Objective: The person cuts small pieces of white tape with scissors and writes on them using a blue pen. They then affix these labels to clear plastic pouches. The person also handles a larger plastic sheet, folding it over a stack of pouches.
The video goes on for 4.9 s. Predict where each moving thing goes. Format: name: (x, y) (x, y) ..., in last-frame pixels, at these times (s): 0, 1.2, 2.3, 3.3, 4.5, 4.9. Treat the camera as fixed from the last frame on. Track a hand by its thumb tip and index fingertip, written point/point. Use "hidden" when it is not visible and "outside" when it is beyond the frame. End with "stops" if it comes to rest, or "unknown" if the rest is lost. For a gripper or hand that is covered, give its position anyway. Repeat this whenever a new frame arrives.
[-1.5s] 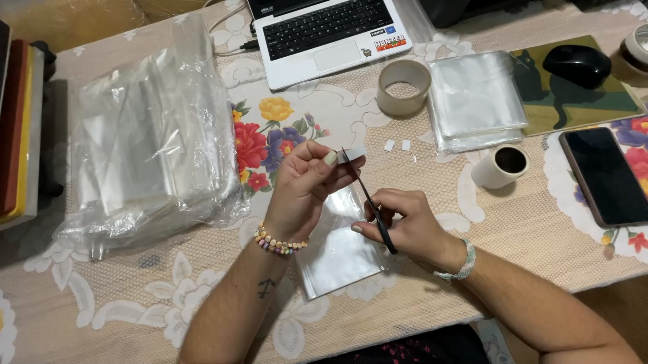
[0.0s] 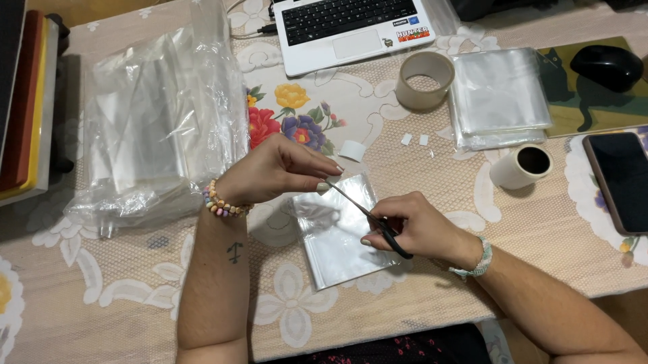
black-handled scissors: (370, 216) (369, 212) (417, 182) (412, 185) stops
small white tape label: (328, 179) (326, 177) (346, 167) (358, 174) (380, 165) (378, 173)
left hand: (322, 189)/(339, 169) (321, 187)/(341, 164) (339, 178)/(354, 150) (354, 177)/(356, 162) (363, 165)/(374, 157) (370, 176)/(374, 171)
right hand: (365, 240)/(372, 231) (365, 236)/(372, 227) (410, 185)/(403, 166) (406, 153)/(403, 139) (386, 170)/(391, 158) (385, 180)/(389, 168)

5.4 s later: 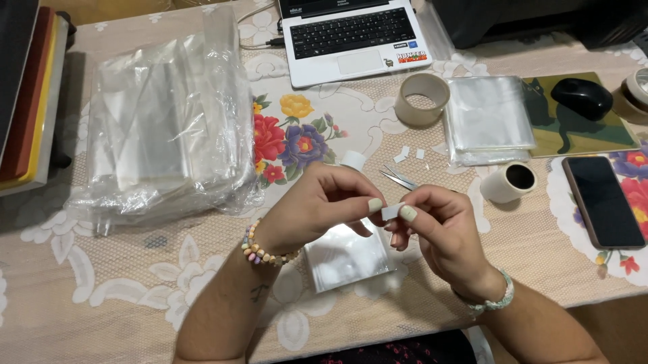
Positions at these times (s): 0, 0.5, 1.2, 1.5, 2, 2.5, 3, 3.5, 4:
blue pen: hidden hidden (522, 159) (522, 159) (510, 160) (410, 183) (401, 213) (376, 199) (369, 211)
small white tape label: (392, 211) (393, 213) (390, 206) (388, 197) (395, 207) (346, 236) (341, 237) (337, 239) (336, 244)
left hand: (380, 207)/(387, 209) (379, 218)/(387, 213) (382, 204)/(384, 204) (384, 195)/(384, 200) (392, 212)/(390, 213) (338, 242)/(341, 236) (328, 243)/(327, 235) (331, 278)/(334, 250) (330, 279)/(334, 251)
right hand: (404, 210)/(397, 213) (405, 211)/(402, 222) (388, 208)/(390, 209) (520, 149)/(521, 146) (483, 156)/(511, 151) (432, 166)/(397, 173) (354, 234)/(353, 225) (345, 239)/(340, 238) (341, 240)/(336, 238)

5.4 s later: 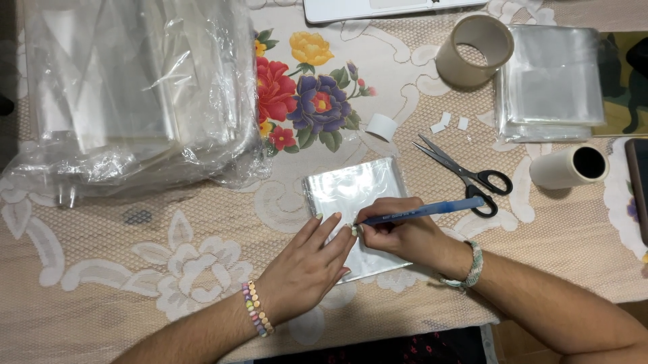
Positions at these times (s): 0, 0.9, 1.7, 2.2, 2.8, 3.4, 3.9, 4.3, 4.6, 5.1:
blue pen: (420, 211) (420, 212) (422, 212) (422, 210) (451, 137) (433, 173) (427, 166) (434, 135) (443, 231) (432, 213)
right hand: (363, 228)/(356, 224) (363, 230)/(357, 227) (362, 229)/(357, 224) (364, 226)/(358, 222) (422, 205)/(418, 211) (365, 228)/(358, 215) (394, 201)/(408, 187) (433, 188)/(440, 199) (371, 230)/(367, 228) (369, 226)/(364, 222)

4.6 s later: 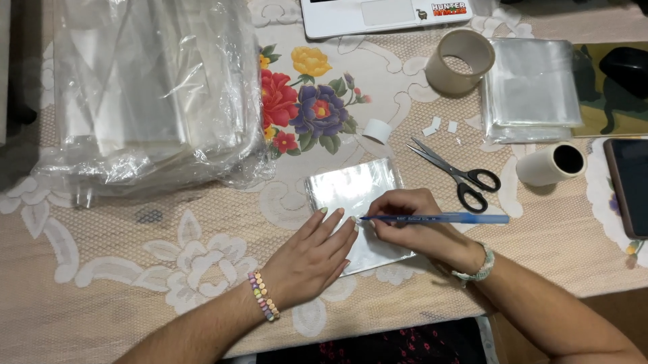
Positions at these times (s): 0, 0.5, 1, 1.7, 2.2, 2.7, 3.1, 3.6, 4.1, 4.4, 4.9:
blue pen: (435, 218) (425, 203) (422, 203) (422, 203) (422, 201) (422, 200) (459, 168) (439, 181) stops
small white tape label: (360, 219) (360, 221) (360, 220) (361, 220) (361, 219) (361, 220) (361, 221) (359, 223) (359, 226) (354, 232) (358, 251)
left hand: (349, 263)/(357, 232) (352, 264)/(356, 230) (351, 263)/(356, 231) (351, 263)/(356, 230) (351, 262)/(356, 230) (351, 263)/(356, 231) (352, 264)/(358, 230) (349, 265)/(353, 231) (350, 265)/(353, 233) (348, 239)/(352, 233) (354, 253)/(359, 254)
right hand: (370, 223)/(366, 221) (368, 220)/(364, 217) (368, 222)/(365, 219) (369, 220)/(366, 217) (370, 220)/(367, 216) (371, 219)/(369, 214) (406, 190)/(398, 196) (373, 232)/(363, 218) (364, 228)/(356, 217) (360, 230)/(355, 219) (360, 260)/(354, 225)

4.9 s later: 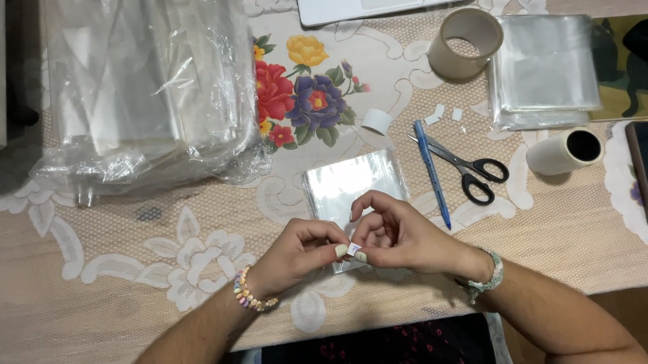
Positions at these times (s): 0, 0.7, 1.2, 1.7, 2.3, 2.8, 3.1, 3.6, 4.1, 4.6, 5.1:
small white tape label: (353, 249) (352, 251) (354, 251) (354, 254) (355, 255) (353, 254) (347, 252) (348, 250) (351, 249) (369, 200) (370, 174)
small white backing paper: hidden hidden hidden hidden hidden hidden hidden hidden (345, 254) (274, 204) (274, 204)
left hand: (349, 251)/(355, 251) (347, 252)/(353, 252) (348, 252)/(355, 252) (348, 254)/(357, 253) (348, 254)/(356, 253) (349, 253)/(352, 255) (347, 249)/(349, 254) (346, 249)/(351, 251) (345, 249)/(347, 253) (247, 191)/(244, 194) (357, 189)/(363, 173)
right hand: (356, 257)/(349, 221) (357, 258)/(353, 244) (356, 255)/(352, 242) (356, 258)/(352, 245) (358, 259)/(353, 247) (358, 258)/(351, 246) (365, 250)/(351, 247) (363, 247)/(352, 246) (365, 248)/(362, 248) (380, 203)/(377, 201) (389, 204)/(373, 182)

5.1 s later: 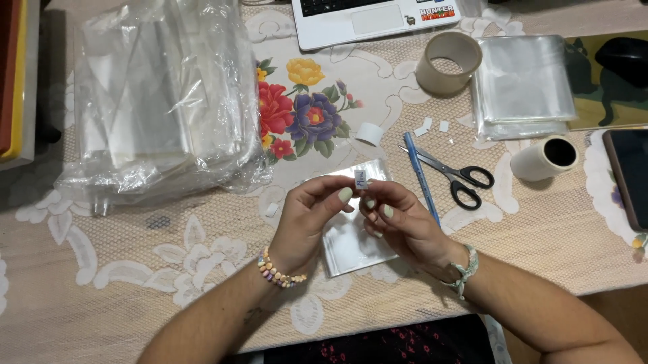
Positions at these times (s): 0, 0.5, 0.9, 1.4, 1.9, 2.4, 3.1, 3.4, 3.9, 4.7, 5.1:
small stack of clear plastic pouches: (355, 216) (355, 216) (355, 216) (355, 216) (355, 216) (355, 216) (355, 216) (355, 216) (355, 216) (363, 193) (358, 59)
small white tape label: (360, 179) (370, 173) (366, 178) (370, 218) (394, 230) (390, 247) (392, 246) (391, 246) (392, 245) (376, 239) (382, 105)
left hand: (349, 193)/(355, 179) (362, 190)/(367, 178) (356, 183)/(359, 176) (360, 215)/(362, 216) (369, 264)/(379, 250) (361, 318)/(380, 259) (359, 320)/(379, 259) (359, 320)/(380, 259) (319, 228)/(332, 212) (327, 196)/(317, 175) (333, 77)/(315, 46)
right hand: (381, 208)/(366, 188) (386, 212)/(374, 183) (375, 209)/(368, 188) (381, 218)/(377, 210) (405, 231)/(399, 234) (396, 244)/(397, 252) (398, 243)/(412, 234) (389, 250)/(411, 234) (436, 199)/(418, 199) (399, 216)/(396, 184) (461, 122)/(452, 107)

